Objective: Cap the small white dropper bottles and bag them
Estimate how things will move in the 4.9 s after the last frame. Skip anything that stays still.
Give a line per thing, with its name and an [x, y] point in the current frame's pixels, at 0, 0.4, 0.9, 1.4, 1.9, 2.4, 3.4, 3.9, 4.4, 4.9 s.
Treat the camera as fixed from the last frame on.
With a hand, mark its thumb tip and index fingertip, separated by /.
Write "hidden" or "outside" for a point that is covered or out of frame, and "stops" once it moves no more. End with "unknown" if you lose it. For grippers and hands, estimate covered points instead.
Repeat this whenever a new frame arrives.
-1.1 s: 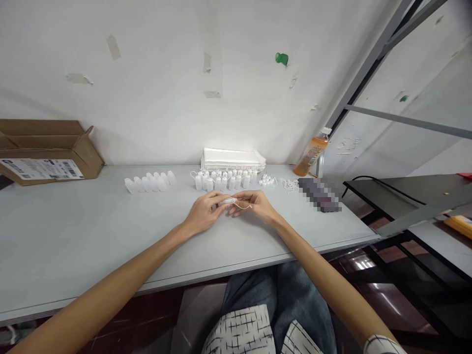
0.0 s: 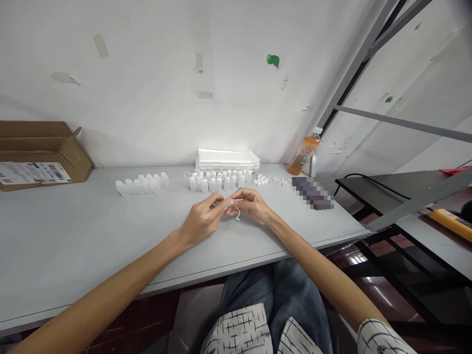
small white dropper bottle: [226, 203] [226, 201] [225, 200] [222, 201] [223, 201] [215, 203] [212, 198] [214, 201] [217, 204] [215, 205]
thin white cap tether: [237, 211] hidden hidden hidden [238, 196] [231, 200] hidden hidden hidden hidden
small white dropper cap: hidden hidden hidden hidden hidden [262, 181] [250, 188] [220, 198] [221, 201] [221, 203]
left hand: [222, 207]/[234, 200] [223, 204]/[233, 196] [223, 203]/[228, 197] [224, 204]/[226, 198] [221, 205]/[226, 197] [217, 207]/[220, 201] [217, 200]/[215, 202] [215, 204]/[214, 209] stops
right hand: [234, 203]/[231, 201] [234, 197]/[231, 198] [232, 201]/[228, 197] [230, 204]/[228, 199] [233, 196]/[229, 188] [263, 182]/[261, 179] [247, 186]/[248, 187] [220, 202]/[218, 197] [219, 196]/[229, 210] [221, 205]/[220, 200]

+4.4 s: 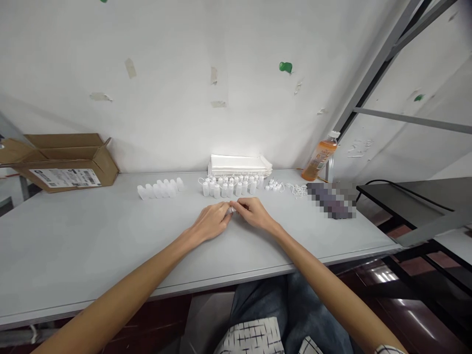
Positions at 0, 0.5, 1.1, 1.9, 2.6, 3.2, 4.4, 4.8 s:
thin white cap tether: hidden hidden hidden hidden [244, 214] hidden [240, 208] [237, 207]
left hand: [230, 212]/[229, 216] [228, 212]/[228, 216] [227, 214]/[225, 219] [234, 209]/[238, 202] [234, 209]/[237, 204] [235, 207]/[236, 205] [230, 209]/[232, 206] [229, 206]/[231, 207]
right hand: [231, 202]/[241, 216] [233, 211]/[232, 206] [232, 211]/[233, 212] [239, 202]/[241, 211] [239, 203]/[243, 213] [238, 200]/[245, 211] [246, 200]/[248, 204] [243, 203]/[244, 204]

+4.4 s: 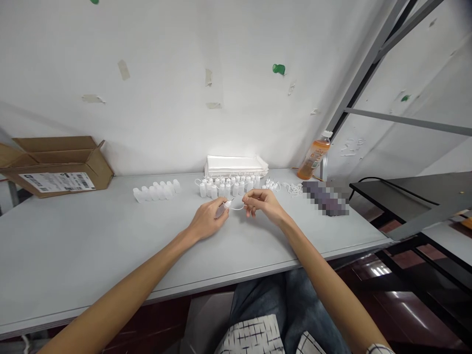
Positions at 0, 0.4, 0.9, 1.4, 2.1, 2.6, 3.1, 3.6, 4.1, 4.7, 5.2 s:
thin white cap tether: [237, 208] [234, 208] [235, 211] [235, 211] [235, 215] [235, 216] [235, 216] [235, 217] [234, 219] [234, 218] [234, 214]
small white dropper cap: [228, 204] [227, 204] [230, 207] [230, 207] [231, 210] [231, 210] [230, 210] [230, 211] [229, 214] [231, 216] [231, 207]
left hand: [227, 209]/[229, 207] [226, 207]/[229, 207] [231, 207]/[229, 214] [231, 207]/[229, 215] [232, 211]/[232, 216] [230, 212]/[231, 215] [230, 212]/[231, 215] [230, 212]/[231, 215] [230, 214]/[230, 217] [230, 217]/[228, 219] [228, 208]/[235, 207]
right hand: [243, 200]/[245, 204] [240, 203]/[241, 204] [238, 205]/[237, 205] [237, 205]/[236, 207] [238, 211]/[233, 203] [241, 210]/[236, 203] [240, 211]/[235, 204] [241, 210]/[235, 203] [239, 213]/[233, 206] [236, 217]/[230, 211] [241, 205]/[236, 203]

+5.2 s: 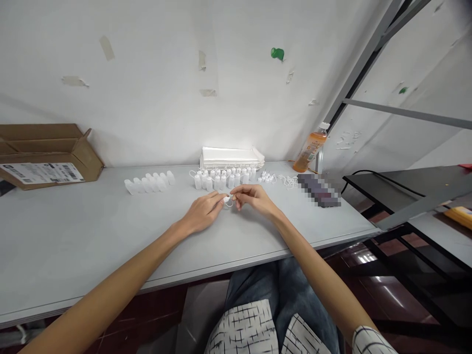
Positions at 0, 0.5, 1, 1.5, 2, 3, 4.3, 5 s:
small white dropper bottle: [222, 201] [223, 200] [248, 192] [254, 178] stops
small white dropper cap: [226, 199] [229, 197] [256, 185] [256, 171] [252, 171] hidden hidden hidden
small white dropper bottle: hidden hidden hidden hidden hidden [157, 180] [189, 194] [218, 202]
left hand: [223, 200]/[230, 199] [225, 202]/[231, 195] [227, 204]/[230, 205] [224, 202]/[224, 207] [218, 197]/[218, 202] [167, 175]/[163, 178] [200, 200]/[193, 204] [228, 208]/[219, 214]
right hand: [236, 196]/[231, 195] [234, 195]/[234, 196] [256, 180]/[255, 181] [258, 170]/[257, 171] [256, 167]/[253, 169] [296, 170]/[292, 172] [287, 182]/[284, 183] [285, 174]/[283, 177]

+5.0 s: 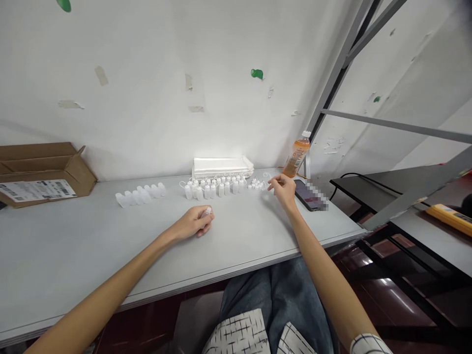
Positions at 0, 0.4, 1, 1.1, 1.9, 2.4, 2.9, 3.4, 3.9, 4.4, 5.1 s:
small white dropper bottle: [206, 211] [221, 210] [222, 205] [222, 205] [228, 214] [227, 213] [229, 210] [231, 208] [228, 208] [231, 206] [230, 205]
thin white cap tether: [267, 177] [242, 202] [235, 205] [234, 207] [237, 215] [236, 217] [235, 209] hidden hidden hidden hidden
left hand: [216, 217]/[207, 222] [238, 213]/[230, 218] [238, 204]/[233, 211] [238, 205]/[234, 210] [233, 213]/[230, 222] [229, 212]/[230, 220] [229, 214]/[234, 211] [233, 211]/[236, 202] [236, 211]/[236, 205] [234, 207]/[235, 200] [236, 205]/[235, 200]
right hand: [273, 181]/[271, 184] [248, 197]/[250, 200] [238, 215]/[240, 216] [239, 216]/[241, 217] [233, 208]/[234, 211] [232, 208]/[233, 210] [234, 206]/[233, 208] [236, 206]/[230, 206] [235, 210]/[231, 209] [237, 205]/[232, 206] [236, 206]/[234, 205]

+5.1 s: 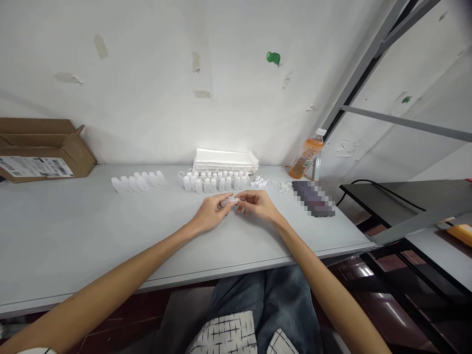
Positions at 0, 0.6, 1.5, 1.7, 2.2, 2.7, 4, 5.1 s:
right hand: [235, 203]/[233, 201] [237, 203]/[238, 201] [240, 200]/[242, 198] [237, 202]/[239, 198] [238, 202]/[237, 198] [237, 203]/[235, 201] [235, 203]/[231, 201] [271, 178]/[268, 177]

